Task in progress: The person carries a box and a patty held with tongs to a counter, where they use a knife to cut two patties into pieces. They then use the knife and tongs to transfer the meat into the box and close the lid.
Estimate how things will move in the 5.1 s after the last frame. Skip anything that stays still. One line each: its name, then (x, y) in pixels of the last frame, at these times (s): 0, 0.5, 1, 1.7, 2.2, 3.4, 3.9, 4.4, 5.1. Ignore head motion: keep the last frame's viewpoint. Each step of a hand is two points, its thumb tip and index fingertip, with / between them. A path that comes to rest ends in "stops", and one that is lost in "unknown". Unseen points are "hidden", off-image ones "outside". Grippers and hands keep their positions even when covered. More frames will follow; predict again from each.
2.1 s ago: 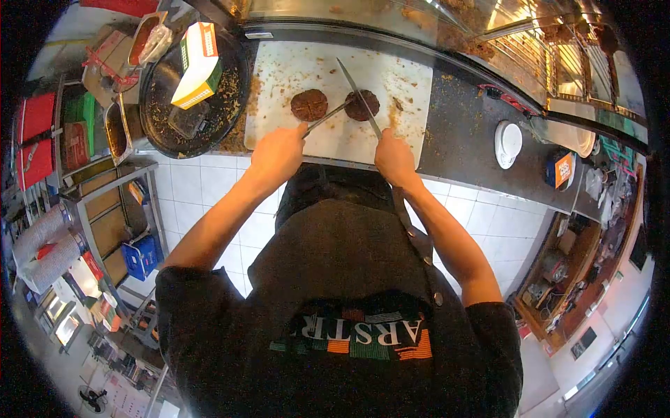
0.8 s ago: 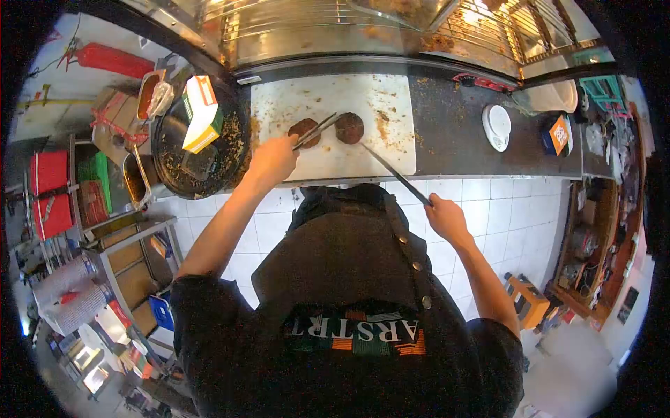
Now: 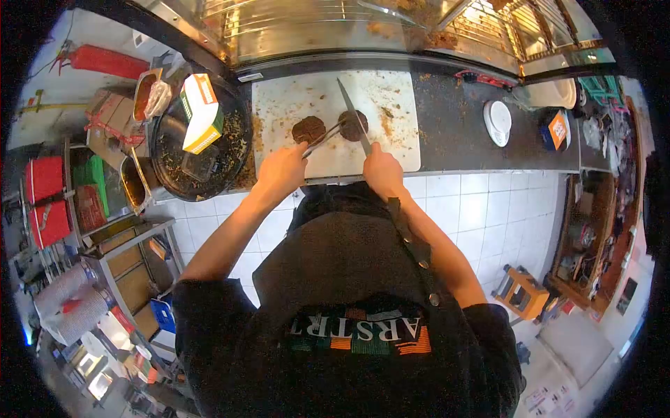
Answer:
white-handled kitchen knife: (355, 120) (352, 121) (352, 118) (408, 120) (371, 145) (387, 174) (390, 178) (360, 151) (353, 142)
metal tongs with black grips: (318, 140) (316, 137) (318, 139) (304, 144) (323, 146) (311, 138) (307, 138) (307, 148) (305, 147)
left hand: (305, 163)/(305, 146) (299, 155)/(303, 142) (301, 157)/(304, 145) (295, 170)/(289, 158) (310, 169)/(305, 154) (301, 159)/(294, 153) (295, 156)/(289, 151) (294, 168)/(288, 165) (295, 162)/(293, 155)
right hand: (373, 158)/(375, 151) (370, 165)/(373, 160) (366, 152)/(370, 151) (416, 158)/(421, 154) (380, 176)/(387, 173) (411, 211)/(413, 212) (411, 209)/(413, 212) (378, 183)/(383, 182) (373, 178)/(376, 174)

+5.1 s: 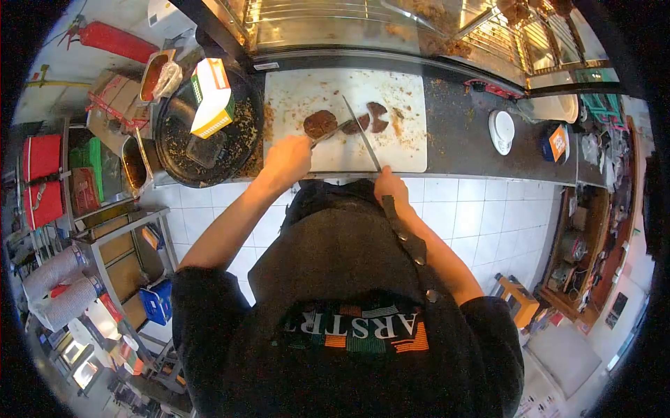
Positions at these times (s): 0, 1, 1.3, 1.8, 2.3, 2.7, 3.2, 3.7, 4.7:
white-handled kitchen knife: (364, 139) (406, 163) (414, 162) (415, 156) (419, 145) (428, 148) (432, 145) (440, 122) (440, 122)
metal tongs with black grips: (319, 139) (323, 155) (330, 130) (333, 105) (331, 100) (313, 103) (314, 125) (353, 99) (346, 151)
left hand: (308, 152)/(307, 146) (308, 177)/(302, 170) (314, 151)/(307, 145) (315, 120)/(315, 109) (311, 110)/(316, 94) (295, 118)/(296, 102) (311, 148)/(308, 146) (374, 130)/(371, 124) (182, 129)/(170, 130)
right hand: (380, 176)/(383, 172) (427, 200)/(426, 207) (432, 196)/(431, 201) (428, 184)/(427, 191) (436, 172)/(437, 174) (445, 181)/(449, 184) (435, 183)/(439, 182) (374, 166)/(374, 140) (371, 179)/(364, 175)

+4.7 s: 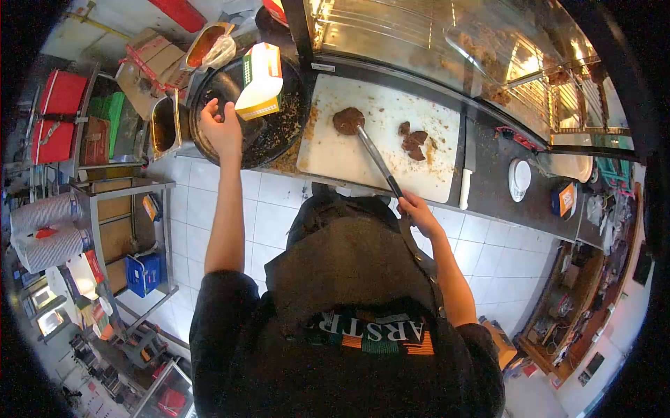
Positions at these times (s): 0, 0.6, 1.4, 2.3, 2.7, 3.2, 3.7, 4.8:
white-handled kitchen knife: (469, 159) (469, 159) (469, 159) (478, 164) (466, 182) (319, 138) (314, 159) (318, 168)
metal tongs with black grips: (382, 167) (386, 168) (404, 175) (517, 220) (521, 210) (394, 172) (369, 163) (374, 161)
white, green and orange takeout box: (260, 82) (261, 86) (245, 86) stops
left hand: (231, 103)/(216, 100) (249, 115)/(253, 118) (235, 121)/(230, 125) (473, 193)/(464, 187) (432, 200)/(427, 190) (309, 180)/(300, 166) (301, 200)/(301, 193) (306, 206)/(310, 201)
right hand: (400, 199)/(393, 194) (406, 207)/(399, 202) (421, 208)/(414, 202) (510, 248)/(504, 235) (519, 241)/(510, 227) (402, 202)/(396, 205) (371, 191)/(381, 176) (383, 192)/(383, 184)

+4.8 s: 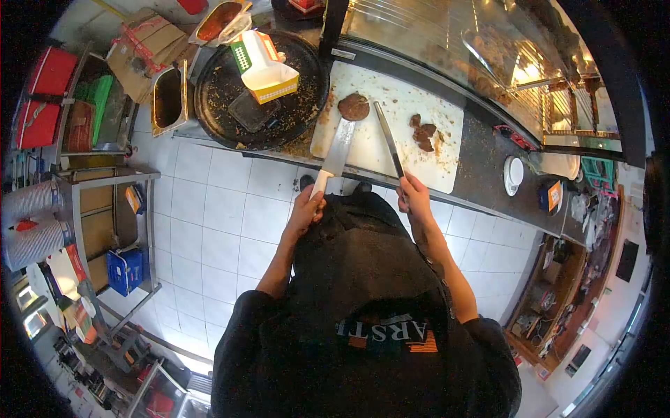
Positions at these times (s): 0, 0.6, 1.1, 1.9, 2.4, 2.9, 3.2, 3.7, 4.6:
white-handled kitchen knife: (337, 152) (336, 151) (334, 156) (336, 157) (284, 125) (244, 142) (236, 131) (203, 140) (217, 135)
metal tongs with black grips: (393, 148) (398, 152) (386, 127) (383, 135) (358, 77) (310, 99) (309, 97) (307, 102) (319, 106)
round brown scored patty: (354, 107) (350, 106) (344, 109) (347, 111) (300, 52) (270, 93) (268, 90) (262, 98) (266, 98)
left hand: (321, 192)/(323, 187) (321, 192)/(324, 187) (318, 198)/(322, 195) (319, 199)/(322, 192) (268, 183)/(271, 169) (227, 168)/(233, 168) (214, 156)/(216, 160) (172, 165)/(169, 176) (203, 164)/(202, 165)
right hand: (402, 179)/(399, 172) (414, 180)/(406, 177) (403, 150)/(403, 131) (401, 162)/(400, 142) (391, 113)/(385, 85) (337, 118)/(331, 101) (336, 117)/(330, 98) (333, 123)/(331, 103) (337, 98)/(345, 108)

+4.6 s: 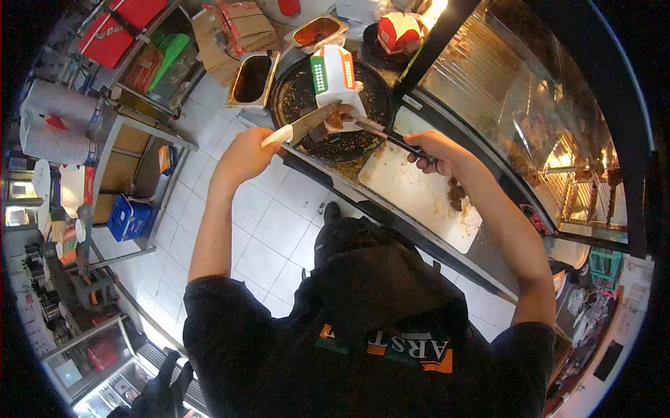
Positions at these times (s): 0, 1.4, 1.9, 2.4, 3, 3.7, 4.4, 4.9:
white-handled kitchen knife: (301, 126) (290, 122) (426, 187) (428, 195) (429, 192) (433, 190) (436, 196) (433, 197)
metal tongs with black grips: (389, 138) (386, 134) (470, 249) (453, 241) (453, 237) (466, 238) (464, 236) (463, 227)
left hand: (278, 146)/(273, 147) (263, 142)/(263, 140) (382, 198)/(383, 196) (397, 206)/(399, 199) (397, 199)/(399, 193) (403, 193)/(403, 191) (407, 200)/(405, 197) (405, 204)/(405, 200)
right hand: (406, 137)/(409, 147) (407, 158)/(408, 142) (459, 270)/(454, 265) (441, 267)/(438, 260) (444, 265)/(437, 261) (464, 273)/(460, 266) (457, 263)/(456, 256) (454, 248)/(452, 243)

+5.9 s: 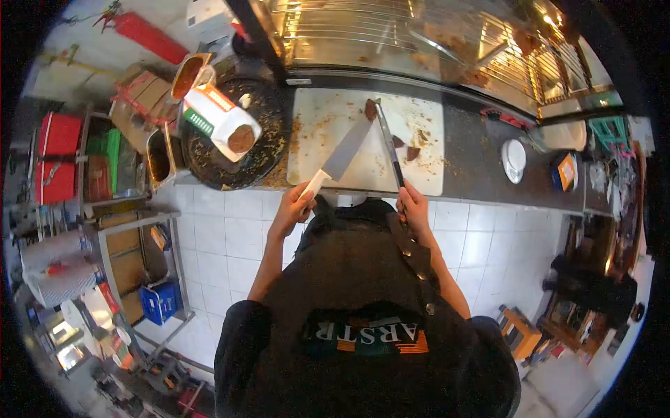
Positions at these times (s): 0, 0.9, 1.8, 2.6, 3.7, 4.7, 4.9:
white-handled kitchen knife: (340, 159) (194, 193) (335, 149) (344, 154) (220, 156) (362, 166) (361, 164)
metal tongs with black grips: (392, 152) (286, 142) (390, 160) (383, 160) (339, 142) (426, 182) (422, 180)
left hand: (312, 191)/(318, 184) (197, 249)/(197, 237) (317, 185)/(317, 177) (322, 190)/(326, 182) (218, 212)/(220, 202) (336, 201)/(339, 193) (336, 198)/(338, 191)
right hand: (401, 189)/(401, 179) (307, 158)/(307, 149) (402, 187)/(398, 181) (395, 190)/(390, 181) (364, 174)/(360, 161) (442, 208)/(435, 202) (440, 208)/(432, 203)

